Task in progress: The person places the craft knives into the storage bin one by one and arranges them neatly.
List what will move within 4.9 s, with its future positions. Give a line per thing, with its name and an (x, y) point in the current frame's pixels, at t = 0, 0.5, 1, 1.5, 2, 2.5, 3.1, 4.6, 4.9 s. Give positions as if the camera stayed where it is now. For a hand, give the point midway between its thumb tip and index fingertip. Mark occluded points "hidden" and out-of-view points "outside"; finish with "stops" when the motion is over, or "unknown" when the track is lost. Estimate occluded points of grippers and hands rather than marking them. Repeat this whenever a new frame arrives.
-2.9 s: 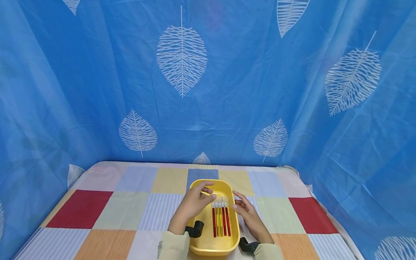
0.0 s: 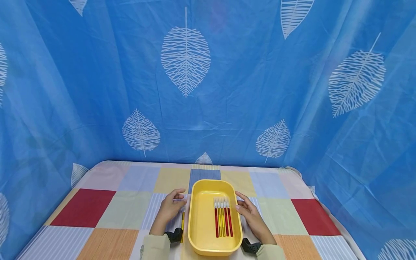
yellow craft knife: (183, 225) (183, 225) (183, 225) (183, 224) (183, 222) (181, 216) (181, 209) (197, 208) (200, 209)
left hand: (186, 197) (186, 203) (186, 206) (185, 205) (183, 204) (182, 196) (182, 188) (198, 188) (200, 189)

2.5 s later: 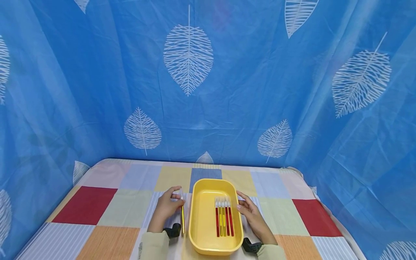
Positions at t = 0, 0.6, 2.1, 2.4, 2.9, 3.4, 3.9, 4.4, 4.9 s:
yellow craft knife: (183, 215) (183, 208) (199, 208) (201, 209) (207, 209) (212, 206) (214, 214) stops
left hand: (183, 196) (183, 187) (199, 188) (201, 188) (208, 190) (213, 188) (217, 196) (215, 198) (214, 200)

